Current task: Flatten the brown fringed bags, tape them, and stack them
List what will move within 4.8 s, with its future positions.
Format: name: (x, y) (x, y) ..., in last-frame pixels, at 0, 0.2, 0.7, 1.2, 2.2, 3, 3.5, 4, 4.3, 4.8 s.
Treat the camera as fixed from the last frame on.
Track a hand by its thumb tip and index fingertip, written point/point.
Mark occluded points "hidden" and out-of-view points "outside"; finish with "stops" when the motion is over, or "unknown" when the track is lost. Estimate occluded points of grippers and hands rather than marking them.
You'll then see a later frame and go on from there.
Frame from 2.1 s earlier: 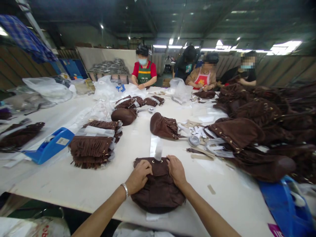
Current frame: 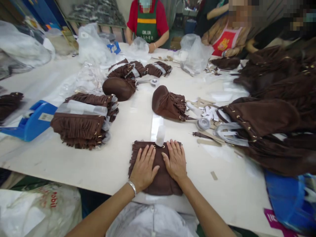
brown fringed bag: (158, 169) (158, 169) (159, 173) (158, 171) (156, 166) (156, 153) (155, 150) (154, 147) (156, 151) (156, 160)
left hand: (157, 165)/(157, 149) (158, 166)/(157, 151) (156, 167)/(156, 152) (156, 166)/(154, 148) (161, 167)/(160, 150) (157, 157)/(158, 153) unknown
right hand: (164, 153)/(167, 141) (164, 155)/(168, 142) (167, 159)/(170, 146) (162, 146)/(157, 143) (171, 156)/(162, 148) (163, 107)/(156, 103) (144, 133)/(136, 132) (142, 137)/(139, 139) (141, 138)/(139, 138) (149, 127)/(144, 123)

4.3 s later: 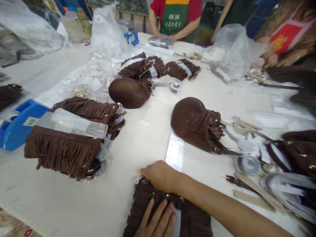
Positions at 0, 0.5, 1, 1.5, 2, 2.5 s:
brown fringed bag: (169, 216) outside outside outside (170, 198) (170, 198)
left hand: (171, 228)/(174, 217) outside/(177, 220) outside/(180, 230) outside (170, 202)/(176, 182) (173, 208)/(177, 186)
right hand: (148, 178)/(145, 177) (163, 171)/(155, 161) (188, 206)/(191, 191) (187, 219)/(194, 213) (184, 161)/(188, 163) (181, 158)/(184, 157)

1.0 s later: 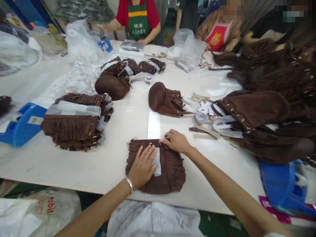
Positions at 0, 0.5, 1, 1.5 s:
brown fringed bag: (156, 166) (158, 171) (152, 144) (152, 144)
left hand: (156, 165)/(158, 151) (152, 167)/(154, 152) (152, 144)/(154, 132) (153, 145)/(154, 132)
right hand: (161, 141)/(166, 138) (157, 139)/(165, 143) (159, 122)/(163, 126) (157, 122)/(160, 123)

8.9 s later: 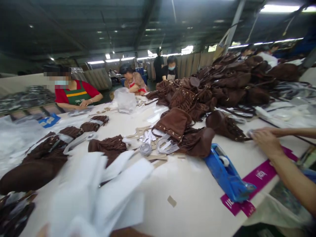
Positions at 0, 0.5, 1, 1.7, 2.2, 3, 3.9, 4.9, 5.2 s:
brown fringed bag: hidden (106, 188) (103, 196) (86, 221) (78, 229) (76, 229) (82, 228) (81, 221) (77, 222)
white foam strip: hidden hidden (203, 206) (203, 206) (203, 206) (196, 205) outside outside outside

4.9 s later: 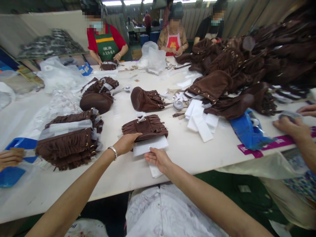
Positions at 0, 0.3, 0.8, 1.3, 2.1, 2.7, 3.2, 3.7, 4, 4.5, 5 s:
brown fringed bag: (145, 130) (144, 129) (144, 130) (145, 132) (139, 134) (137, 134) (139, 134) (143, 134) (143, 134) (143, 132) (145, 131)
white foam strip: (151, 145) (150, 146) (151, 147) (155, 151) (153, 157) stops
left hand: (133, 142)/(143, 134) (132, 144)/(143, 135) (133, 147)/(145, 138) (137, 156)/(146, 143) (123, 156)/(122, 147) (142, 153)/(137, 143) (114, 155)/(112, 149) (127, 152)/(127, 151) (126, 153)/(128, 150) (128, 149)/(130, 142) (150, 150)/(149, 137)
right hand: (150, 149)/(149, 150) (149, 148)/(148, 150) (151, 148)/(151, 149) (156, 149)/(157, 152) (148, 144)/(141, 138) (147, 145)/(143, 138) (147, 144)/(142, 137) (148, 143)/(142, 136) (148, 143)/(143, 136) (148, 142)/(145, 136) (157, 149)/(151, 135)

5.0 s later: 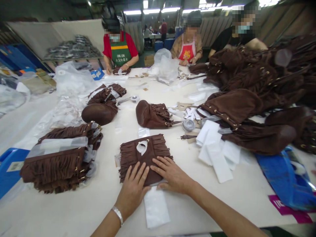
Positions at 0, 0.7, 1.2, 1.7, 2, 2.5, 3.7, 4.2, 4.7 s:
brown round-bottomed fringed bag: (154, 115) (154, 115) (154, 115) (154, 115) (154, 115) (154, 115) (149, 115) (148, 107) (135, 108)
left hand: (148, 186)/(149, 168) (148, 182)/(153, 173) (158, 182)/(160, 166) (158, 182)/(162, 166) (156, 184)/(161, 169) (146, 163)/(150, 158) unknown
right hand: (157, 190)/(151, 167) (161, 183)/(158, 165) (176, 168)/(174, 160) (177, 166)/(174, 167) (165, 166)/(159, 160) (169, 160)/(165, 153) (149, 118)/(141, 109) (149, 109)/(146, 102) (144, 153)/(149, 155)

